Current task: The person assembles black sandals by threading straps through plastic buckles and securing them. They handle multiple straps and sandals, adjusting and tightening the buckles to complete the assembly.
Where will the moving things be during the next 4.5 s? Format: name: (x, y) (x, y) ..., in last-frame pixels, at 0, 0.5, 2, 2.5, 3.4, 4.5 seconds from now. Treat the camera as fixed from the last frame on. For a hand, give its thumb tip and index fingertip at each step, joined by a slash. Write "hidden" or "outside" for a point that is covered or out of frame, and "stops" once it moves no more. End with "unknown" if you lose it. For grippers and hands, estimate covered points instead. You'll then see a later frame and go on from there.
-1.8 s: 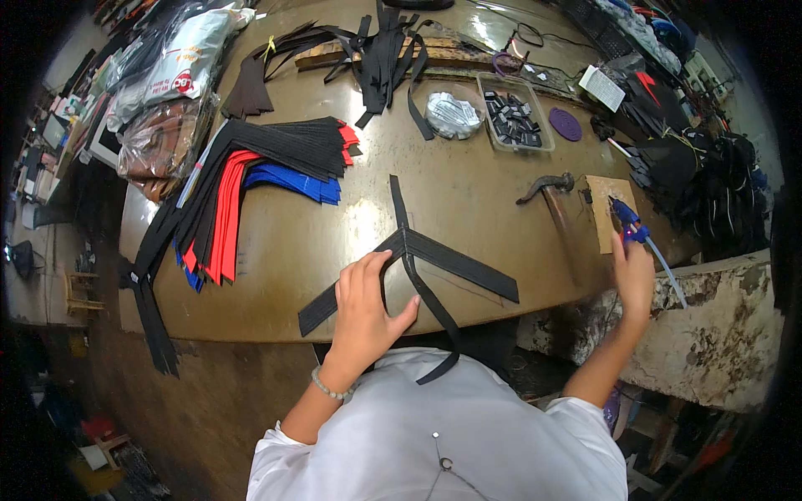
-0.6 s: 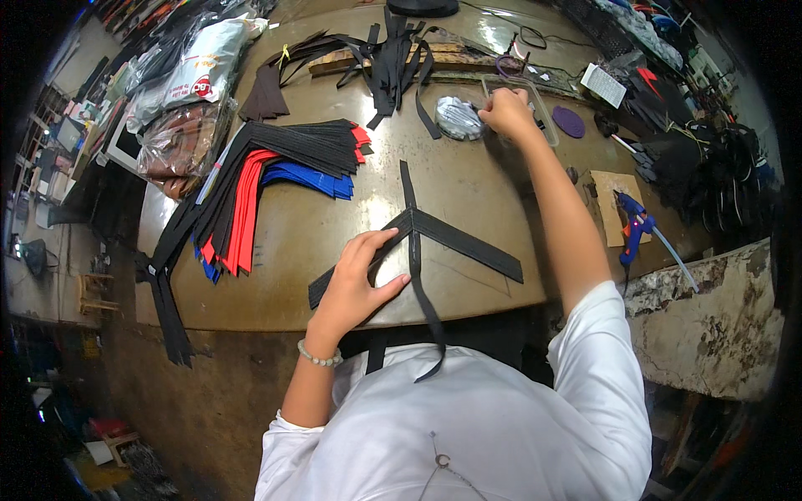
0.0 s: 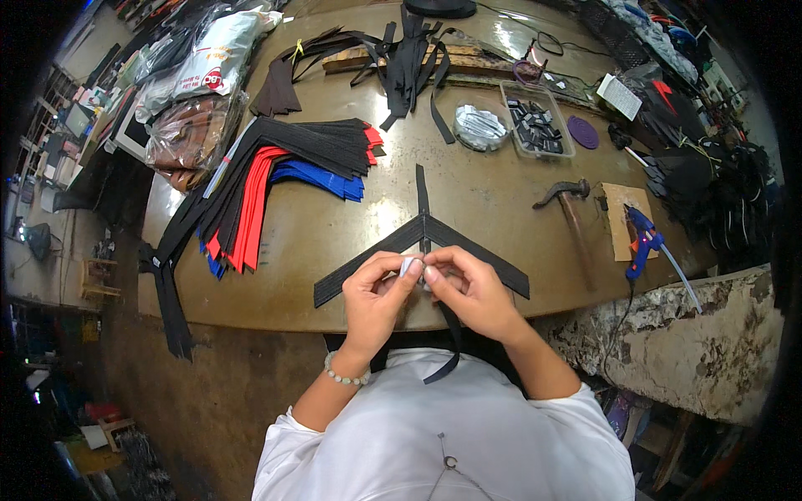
small woven brand label: (415, 267) (418, 294) (425, 252) (418, 230) stops
claw hammer with wooden handle: (571, 220) (571, 220) (571, 220) (571, 220) (571, 220) (472, 237)
left hand: (416, 268)/(417, 260) (378, 272)/(371, 277) (415, 257)/(409, 255) (414, 234)/(401, 231) (420, 234)/(412, 228) (402, 246)/(395, 231)
right hand: (428, 276)/(423, 272) (438, 298)/(434, 295) (431, 251)/(430, 253) (428, 230)/(435, 226) (431, 212)/(429, 206) (464, 241)/(476, 245)

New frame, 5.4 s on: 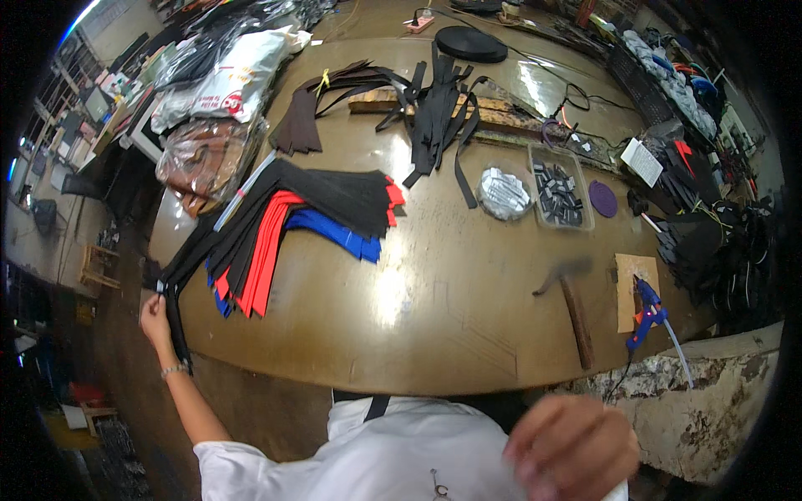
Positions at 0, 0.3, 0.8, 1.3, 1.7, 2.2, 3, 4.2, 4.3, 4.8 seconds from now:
black power plug with cord: (415, 21) (415, 21) (415, 21) (421, 28) (425, 26) (407, 39) stops
stack of black sandals: hidden hidden hidden hidden hidden (720, 273) (720, 273) (748, 239) (749, 240) (763, 222)
left hand: (154, 296)/(148, 294) (174, 167)/(170, 154) (398, 183)/(403, 177) (418, 245)/(445, 264) (424, 265)/(444, 268) (383, 181)/(395, 191) (452, 279)/(446, 280) (718, 188)/(717, 195) (736, 186)/(736, 195) (748, 206)/(746, 216)
right hand: outside/(544, 496) (687, 326)/(666, 340) outside (413, 36)/(422, 32) (418, 28)/(422, 32) (400, 204)/(400, 204) (698, 203)/(695, 204) (747, 267)/(760, 241) (747, 266)/(760, 242) (765, 246)/(775, 220)

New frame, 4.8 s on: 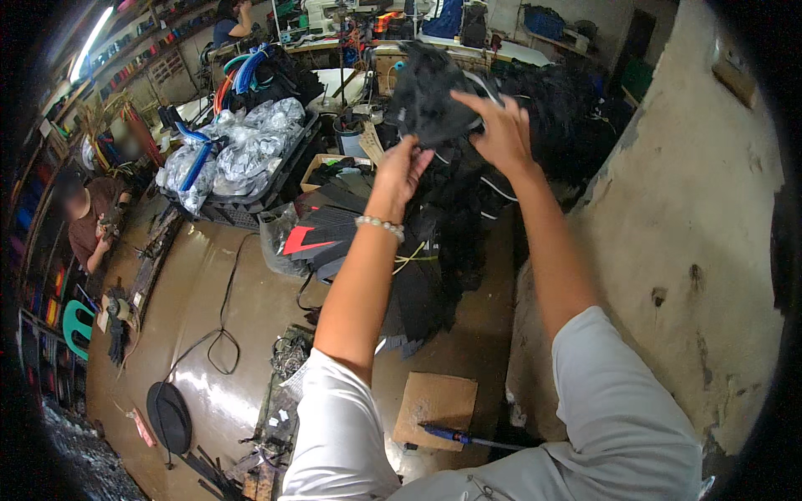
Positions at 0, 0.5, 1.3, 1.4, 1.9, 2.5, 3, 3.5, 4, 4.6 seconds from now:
stack of black sandals: (441, 98) (141, 255) outside outside outside outside stops
black strapped sandal: (429, 98) (120, 334) outside outside outside outside stops
left hand: (407, 132)/(417, 138) (102, 412)/(123, 371) outside outside outside outside outside outside outside outside
right hand: (477, 132)/(455, 91) (251, 451)/(145, 423) outside outside outside outside outside outside outside outside

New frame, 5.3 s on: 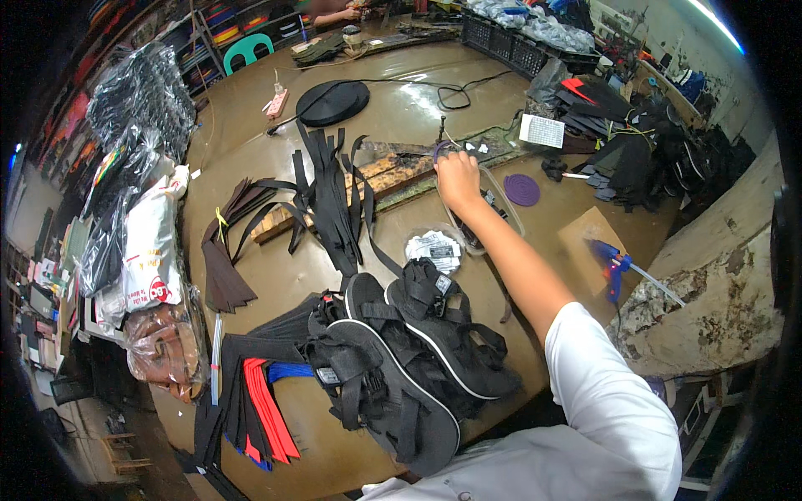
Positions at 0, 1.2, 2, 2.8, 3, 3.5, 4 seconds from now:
black strapped sandal: (385, 395) (385, 395) (385, 395) (415, 348) (402, 347) stops
curved purple incense coil piece: (442, 148) (525, 267) (525, 261) (523, 259) (533, 249) (541, 260) (372, 397)
right hand: (437, 169)/(441, 168) (523, 283)/(527, 273) (541, 267)/(540, 265) (539, 266)/(535, 257) (548, 262)/(544, 253) (554, 281)/(549, 271) (379, 398)/(379, 385)

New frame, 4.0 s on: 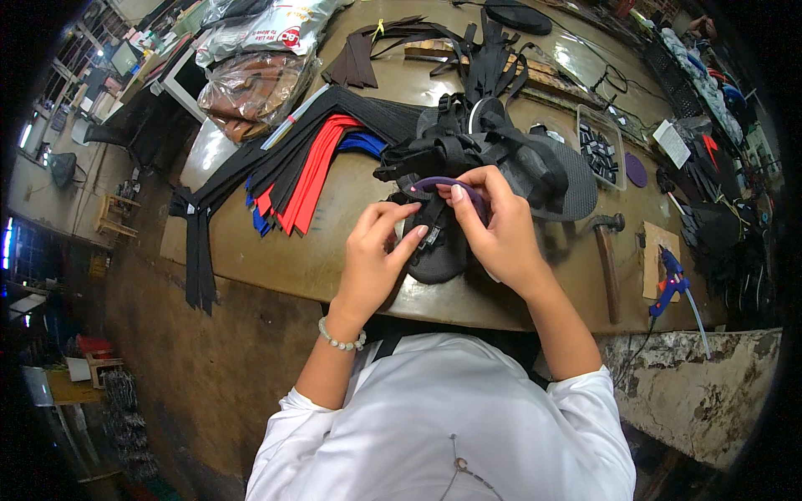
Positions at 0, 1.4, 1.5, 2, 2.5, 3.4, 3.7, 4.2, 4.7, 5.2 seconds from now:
curved purple incense coil piece: (451, 183) (451, 211) (449, 212) (457, 215) (457, 219) (456, 218) (454, 220) (451, 218) (444, 220) (478, 169)
left hand: (421, 232)/(417, 211) (412, 233)/(407, 226) (412, 232)/(407, 227) (411, 233)/(407, 227) (411, 233)/(406, 227) (414, 248)/(410, 237) (411, 246)/(408, 239) (403, 242)/(398, 232) (382, 251)/(376, 236) (400, 242)/(400, 227)
right hand: (454, 192)/(459, 185) (449, 219)/(458, 213) (446, 222)/(458, 214) (456, 221)/(462, 216) (453, 226)/(464, 216) (456, 224)/(465, 220) (453, 229)/(464, 219) (450, 226)/(460, 217) (444, 230)/(453, 220) (490, 182)/(482, 168)

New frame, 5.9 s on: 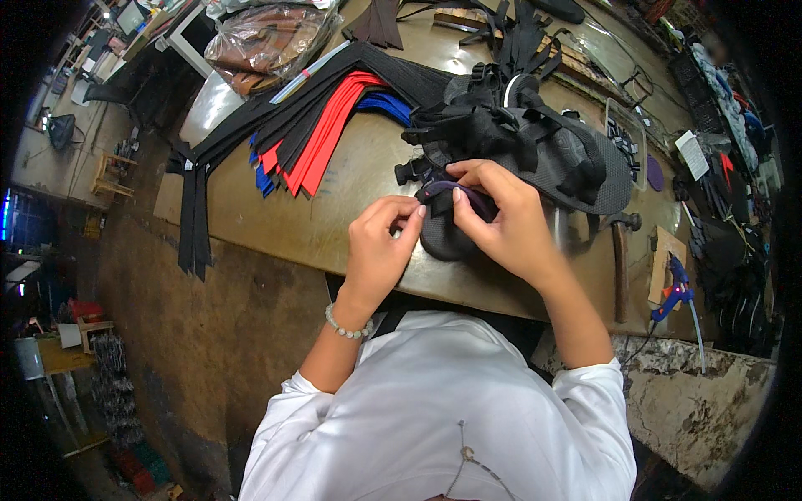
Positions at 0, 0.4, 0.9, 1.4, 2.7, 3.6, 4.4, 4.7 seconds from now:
curved purple incense coil piece: (451, 187) (446, 191) (461, 164) (463, 167) (446, 173) (429, 184) (483, 157) (682, 226)
left hand: (423, 213)/(416, 202) (415, 206)/(410, 202) (336, 193)/(331, 199) (432, 184)/(424, 173) (364, 186)/(372, 192) (378, 198)/(380, 202) (318, 217)/(318, 220) (404, 212)/(392, 183)
right hand: (458, 197)/(464, 183) (454, 202)/(461, 191) (467, 180)/(474, 167) (467, 180)/(475, 174) (448, 185)/(457, 174) (430, 196)/(441, 183) (505, 177)/(500, 181) (672, 242)/(672, 236)

